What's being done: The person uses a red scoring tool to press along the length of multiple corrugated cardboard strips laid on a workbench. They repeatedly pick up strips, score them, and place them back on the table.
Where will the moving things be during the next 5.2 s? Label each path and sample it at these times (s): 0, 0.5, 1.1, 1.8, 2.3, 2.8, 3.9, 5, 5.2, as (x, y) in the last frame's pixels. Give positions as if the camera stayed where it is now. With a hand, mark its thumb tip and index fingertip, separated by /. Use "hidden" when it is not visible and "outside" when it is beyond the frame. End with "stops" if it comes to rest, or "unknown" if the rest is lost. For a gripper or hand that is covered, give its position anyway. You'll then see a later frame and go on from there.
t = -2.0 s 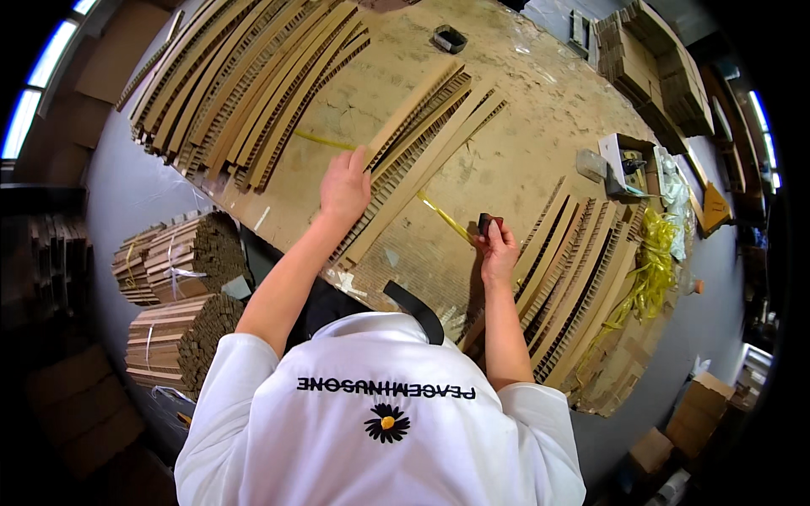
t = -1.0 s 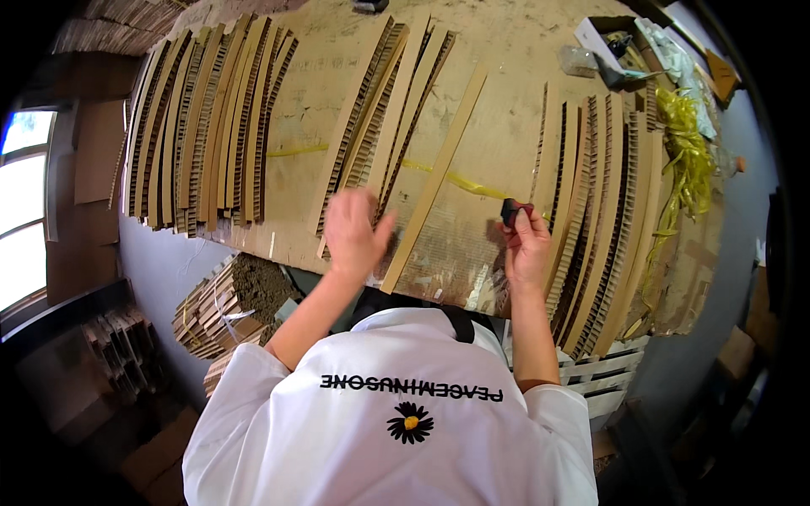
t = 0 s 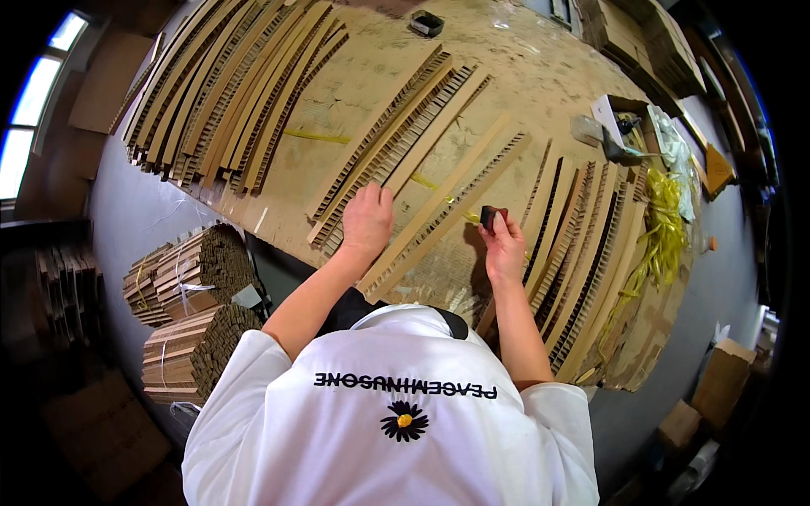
red and black stamp-like tool: (491, 218) (472, 201) (466, 203) (464, 207) (467, 213) (473, 213) (471, 211) (462, 203) (447, 185)
left hand: (390, 208)/(385, 195) (394, 214)/(389, 200) (386, 206)/(384, 196) (391, 204)/(392, 193) (391, 226)/(389, 215) (389, 204)/(379, 191) (356, 165)/(357, 147) (334, 164)/(331, 150) (350, 155)/(337, 134)
right hand: (499, 215)/(495, 213) (480, 198)/(475, 196) (473, 200)/(469, 198) (471, 204)/(466, 204) (474, 210)/(469, 208) (481, 211)/(476, 210) (478, 207)/(474, 207) (468, 200)/(466, 199) (451, 182)/(450, 181)

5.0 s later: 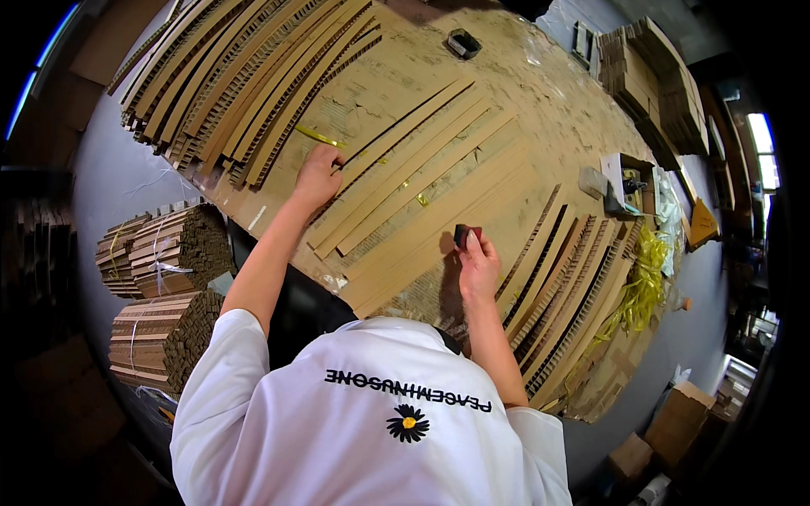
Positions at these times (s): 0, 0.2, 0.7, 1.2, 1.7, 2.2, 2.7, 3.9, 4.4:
red and black stamp-like tool: (464, 235) (454, 215) (469, 200) (477, 48) (473, 49) (437, 95) (438, 103) (432, 106) (428, 103)
honeycomb cardboard strip: (377, 140) (377, 143) (387, 141) (403, 126) (383, 133) stops
honeycomb cardboard strip: (385, 153) (385, 155) (394, 150) (410, 138) (389, 140) stops
honeycomb cardboard strip: (395, 167) (395, 167) (402, 162) (416, 150) (397, 145) stops
honeycomb cardboard strip: (408, 177) (408, 177) (408, 171) (423, 161) (405, 157) stops
honeycomb cardboard strip: hidden hidden (414, 178) (427, 168) (412, 168) stops
honeycomb cardboard strip: hidden hidden (419, 187) (432, 175) (416, 175) stops
left hand: (340, 170)/(339, 155) (359, 164)/(349, 139) (386, 164)/(357, 140) (397, 183)/(371, 156) (394, 181)/(370, 153) (397, 184)/(372, 153) (400, 188)/(372, 152) (393, 184)/(368, 151) (374, 142)/(368, 128)
right hand: (471, 234)/(469, 231) (459, 214)/(457, 211) (474, 194)/(472, 192) (480, 44)/(485, 43) (473, 48)/(478, 45) (441, 98)/(439, 89) (443, 106)/(436, 97) stops

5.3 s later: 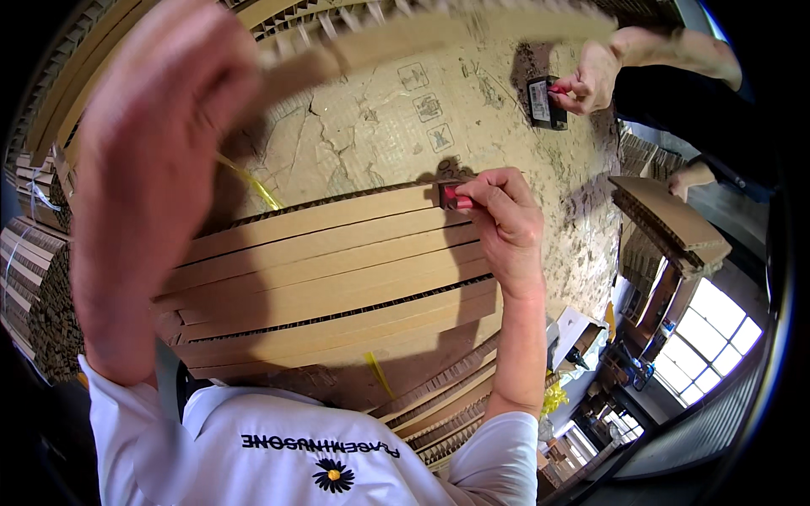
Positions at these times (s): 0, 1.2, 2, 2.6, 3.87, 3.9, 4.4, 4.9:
red and black stamp-like tool: (454, 195) (454, 197) (468, 220) (467, 220) (483, 238) (476, 242) (465, 234) (460, 230)
honeycomb cardboard strip: (332, 216) (352, 210) (355, 208) (294, 116) hidden hidden hidden hidden
left hand: (241, 76)/(221, 76) (342, 203)/(334, 199) (343, 206)/(331, 201) (251, 110)/(256, 99) (324, 223)/(315, 224) stops
right hand: (464, 203)/(462, 189) (468, 203)/(463, 191) (475, 227)/(474, 214) (477, 222)/(478, 215) (485, 244)/(490, 236) (482, 246)/(487, 237) (472, 240)/(471, 230) (470, 238)/(469, 229)

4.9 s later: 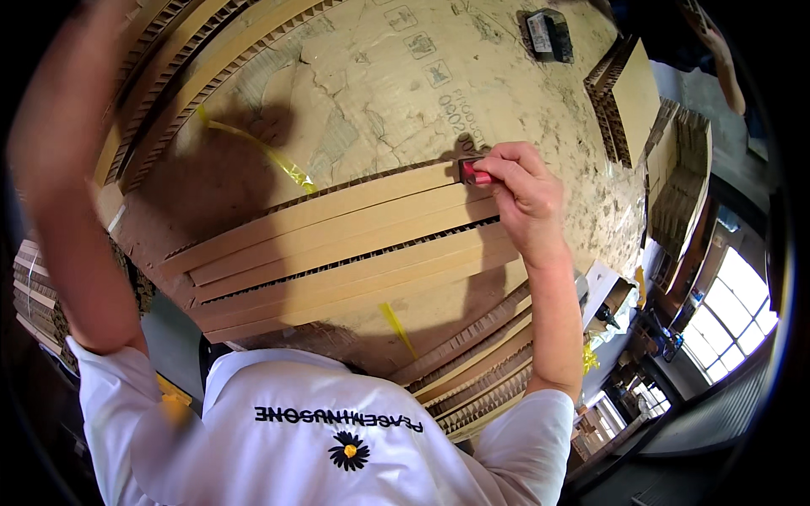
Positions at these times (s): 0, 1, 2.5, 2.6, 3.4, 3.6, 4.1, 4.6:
red and black stamp-like tool: (473, 172) (535, 189) (473, 194) (474, 195) (488, 220) (484, 217) stops
honeycomb cardboard strip: (339, 202) (366, 198) hidden hidden hidden hidden hidden hidden
honeycomb cardboard strip: (347, 226) (347, 226) (380, 213) (379, 213) (385, 207) (383, 208) (385, 209) (378, 214)
honeycomb cardboard strip: (353, 247) (353, 247) (353, 247) (353, 247) (353, 247) (353, 247) (396, 235) (390, 239)
right hand: (485, 181)/(481, 169) (529, 198)/(539, 184) (485, 200)/(482, 189) (485, 200)/(483, 189) (490, 225)/(493, 215) stops

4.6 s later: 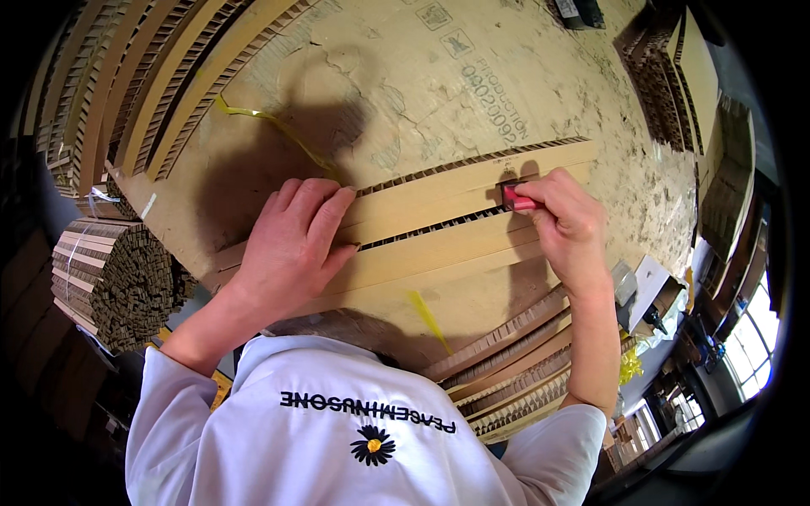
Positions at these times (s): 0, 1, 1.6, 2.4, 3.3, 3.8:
red and black stamp-like tool: (515, 196) (548, 231) (500, 256) (500, 255) (495, 274) (495, 276)
honeycomb cardboard strip: (413, 248) (413, 248) (406, 264) (401, 263) (395, 201) (395, 201)
honeycomb cardboard strip: (416, 267) (416, 267) (416, 267) (416, 267) (401, 281) (402, 281)
left hand: (339, 249)/(352, 190) (180, 133)/(136, 72) (369, 269)/(373, 256) (369, 270)/(370, 256) (374, 294)/(382, 282) (376, 287)/(379, 273)
right hand: (526, 206)/(522, 191) (549, 237)/(558, 226) (510, 263)/(506, 252) (508, 264)/(505, 252) (497, 283)/(500, 272) (504, 285)/(499, 274)

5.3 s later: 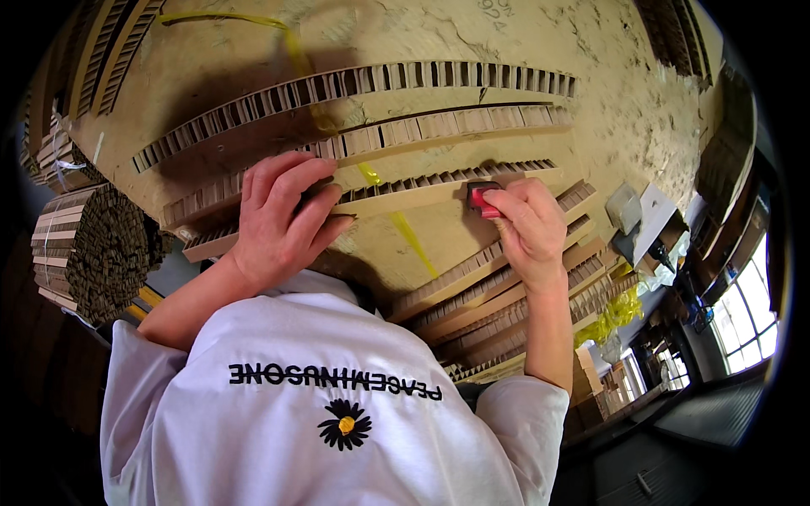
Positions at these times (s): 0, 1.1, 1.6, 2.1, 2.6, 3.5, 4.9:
red and black stamp-like tool: (483, 197) (483, 197) (591, 301) (458, 362) (420, 367) (450, 279) (469, 251)
honeycomb cardboard strip: (354, 81) (354, 81) (339, 67) (316, 54) hidden hidden hidden
honeycomb cardboard strip: (364, 142) (370, 137) (347, 110) (333, 78) hidden hidden hidden
honeycomb cardboard strip: (373, 200) (375, 200) (351, 149) (330, 113) hidden hidden hidden
bunch of honeycomb cardboard strips: (478, 291) (478, 291) (478, 291) (478, 291) (478, 291) (447, 241) (360, 131)
left hand: (337, 220)/(332, 188) (306, 228)/(309, 150) (298, 156)/(277, 68) (270, 124)/(270, 37) unknown
right hand: (487, 209)/(489, 195) (496, 207)/(488, 193) (595, 313)/(596, 308) (466, 370)/(463, 361) (431, 376)/(430, 360) (461, 289)/(480, 266) (482, 263)/(478, 244)

